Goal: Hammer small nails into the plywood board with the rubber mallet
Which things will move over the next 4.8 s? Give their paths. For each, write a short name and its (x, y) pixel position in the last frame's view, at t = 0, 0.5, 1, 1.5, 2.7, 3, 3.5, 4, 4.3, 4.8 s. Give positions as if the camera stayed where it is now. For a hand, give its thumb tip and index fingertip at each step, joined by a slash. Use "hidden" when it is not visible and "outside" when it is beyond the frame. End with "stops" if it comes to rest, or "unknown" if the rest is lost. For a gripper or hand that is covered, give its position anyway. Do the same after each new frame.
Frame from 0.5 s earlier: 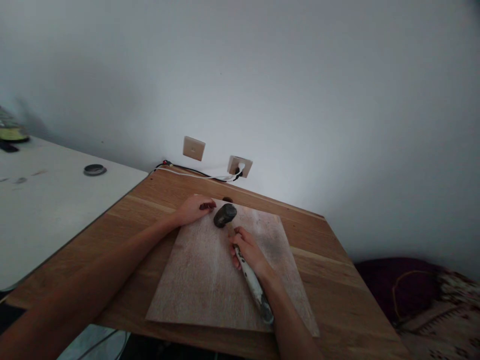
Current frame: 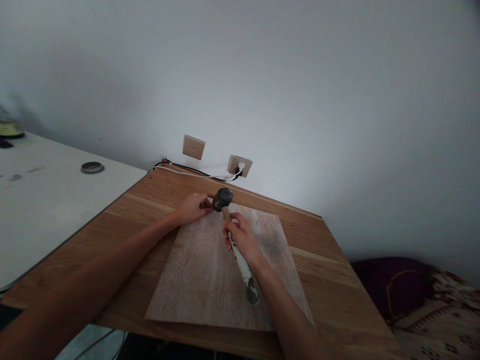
rubber mallet with white handle: (235, 244) (229, 243) (255, 255) (249, 261) (337, 280) (288, 268) (257, 260) (265, 259) stops
plywood board: (228, 262) (228, 262) (228, 262) (228, 262) (314, 275) (271, 266) (242, 257) (238, 259) stops
left hand: (211, 210)/(216, 201) (208, 210)/(213, 202) (212, 209)/(215, 201) (192, 208)/(194, 200) (291, 296)/(296, 274) (232, 270)/(235, 254) (209, 226)/(210, 218) (219, 209)/(225, 210) (219, 208)/(224, 211) (234, 195)/(232, 197)
right hand: (222, 222)/(225, 221) (217, 221)/(220, 223) (257, 228)/(252, 229) (275, 277)/(267, 264) (385, 329)/(383, 316) (349, 345)/(335, 324) (287, 259)/(290, 244) (291, 248)/(291, 235) (285, 211)/(283, 210) (272, 212)/(268, 214)

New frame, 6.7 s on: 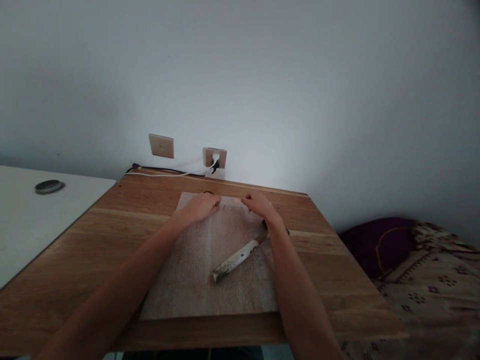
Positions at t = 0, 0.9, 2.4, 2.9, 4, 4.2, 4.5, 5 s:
rubber mallet with white handle: (248, 248) (248, 248) (248, 248) (248, 248) (226, 246) (178, 241) (145, 239) (185, 246)
plywood board: (223, 253) (223, 253) (223, 253) (223, 253) (207, 250) (160, 245) (136, 244) (168, 251)
left hand: (216, 207)/(216, 209) (222, 205)/(221, 205) (228, 190)/(230, 189) (243, 205)/(245, 214) (150, 245)/(148, 234) (86, 232)/(85, 230) (54, 230)/(49, 232) (108, 252)/(112, 242)
right hand: (244, 200)/(246, 208) (244, 183)/(246, 191) (226, 174)/(219, 179) (250, 161)/(244, 164) (274, 281)/(271, 260) (224, 281)/(226, 256) (194, 285)/(197, 258) (234, 272)/(232, 260)

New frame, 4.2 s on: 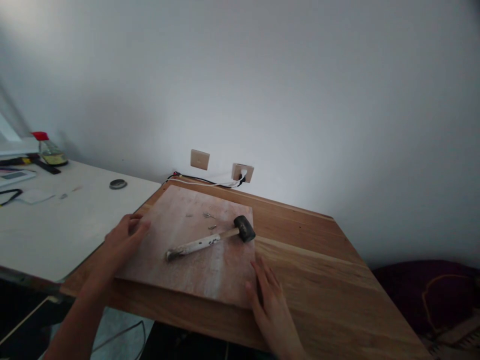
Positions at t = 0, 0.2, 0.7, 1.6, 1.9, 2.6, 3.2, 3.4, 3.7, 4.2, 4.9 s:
rubber mallet with white handle: (211, 240) (186, 234) (216, 246) (292, 286) (322, 295) (319, 284) (324, 283) (320, 276) (315, 269) (315, 274) (313, 278)
plywood board: (195, 242) (176, 237) (200, 248) (248, 266) stops
left hand: (147, 220)/(143, 220) (126, 215)/(120, 217) (159, 240)/(159, 233) (250, 242)/(256, 242) (254, 238)/(257, 242) (283, 229)/(288, 228) (284, 232)/(288, 232) (283, 232)/(288, 230) (282, 233)/(289, 224) (272, 238)/(276, 238) (273, 227)/(279, 230)
right hand: (249, 285)/(250, 263) (222, 281)/(224, 259) (258, 278)/(256, 267) (290, 261)/(291, 268) (311, 270)/(316, 262) (306, 261)/(303, 257) (307, 253)/(306, 259) (307, 246)/(308, 254) (301, 242)/(303, 251) (303, 245)/(303, 252) (302, 249)/(302, 256)

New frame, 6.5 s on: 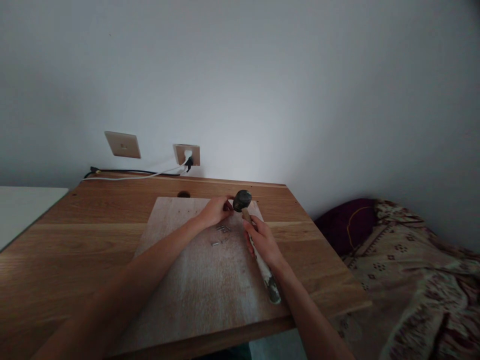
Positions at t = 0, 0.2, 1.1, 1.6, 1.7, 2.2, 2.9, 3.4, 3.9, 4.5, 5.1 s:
rubber mallet with white handle: (255, 245) (256, 249) (259, 246) (255, 247) (254, 247) (245, 246) (252, 244) (246, 246) (236, 244) (237, 246) (247, 241)
left hand: (229, 213)/(236, 202) (223, 218)/(231, 213) (221, 212)/(225, 212) (222, 213)/(225, 211) (221, 213)/(226, 208) (216, 218)/(220, 215) (211, 209)/(215, 210) (212, 213)/(217, 210) (212, 213)/(217, 202) (211, 213)/(218, 201) (223, 235)/(227, 238)
right hand: (241, 221)/(242, 227) (243, 222)/(244, 228) (249, 221)/(247, 223) (243, 222)/(243, 226) (239, 222)/(240, 227) (230, 223)/(234, 230) (241, 219)/(241, 222) (231, 221)/(232, 226) (219, 223)/(222, 231) (221, 223)/(223, 230) (235, 216)/(234, 218)

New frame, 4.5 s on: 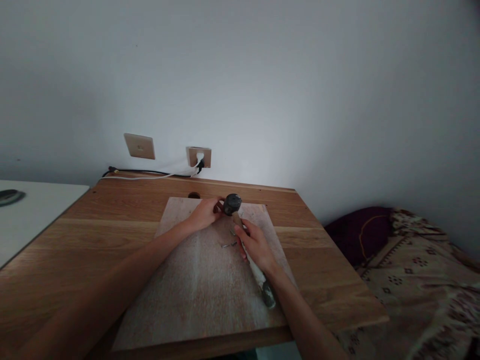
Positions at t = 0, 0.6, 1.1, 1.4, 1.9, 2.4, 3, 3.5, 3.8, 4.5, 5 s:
rubber mallet with white handle: (248, 248) (258, 244) (256, 246) (254, 246) (240, 244) (239, 247) (263, 242) (257, 243) (251, 244) (227, 248) (228, 248)
left hand: (221, 214)/(228, 203) (233, 237)/(237, 240) (213, 210)/(217, 211) (214, 213)/(218, 213) (212, 214)/(219, 203) (211, 213)/(218, 201) (239, 239)/(239, 246) (206, 211)/(208, 212) (206, 213)/(208, 213) (205, 214)/(211, 201) (203, 213)/(211, 200)
right hand: (233, 225)/(234, 232) (246, 218)/(245, 221) (244, 220)/(243, 222) (242, 221)/(241, 223) (223, 223)/(226, 228) (221, 226)/(224, 231) (255, 215)/(251, 212) (248, 216)/(245, 216) (239, 220)/(238, 219) (210, 224)/(213, 230) (210, 224)/(211, 228)

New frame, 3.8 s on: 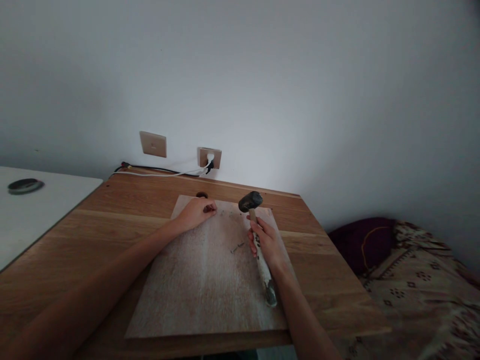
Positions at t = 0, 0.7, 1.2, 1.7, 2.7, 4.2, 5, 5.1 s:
rubber mallet with white handle: (258, 246) (235, 248) (236, 248) (266, 243) (258, 245) (252, 238) (247, 240) (245, 241)
left hand: (213, 212)/(215, 213) (212, 213)/(218, 201) (211, 213)/(219, 201) (238, 241)/(241, 246) (206, 210)/(207, 211) (220, 229)/(225, 229) (199, 208)/(200, 208) (199, 210)/(199, 209)
right hand: (248, 221)/(246, 220) (219, 223)/(221, 230) (220, 224)/(219, 228) (260, 216)/(256, 214) (249, 219)/(246, 218) (242, 213)/(241, 214) (238, 215)/(236, 214) (236, 216)/(235, 215)

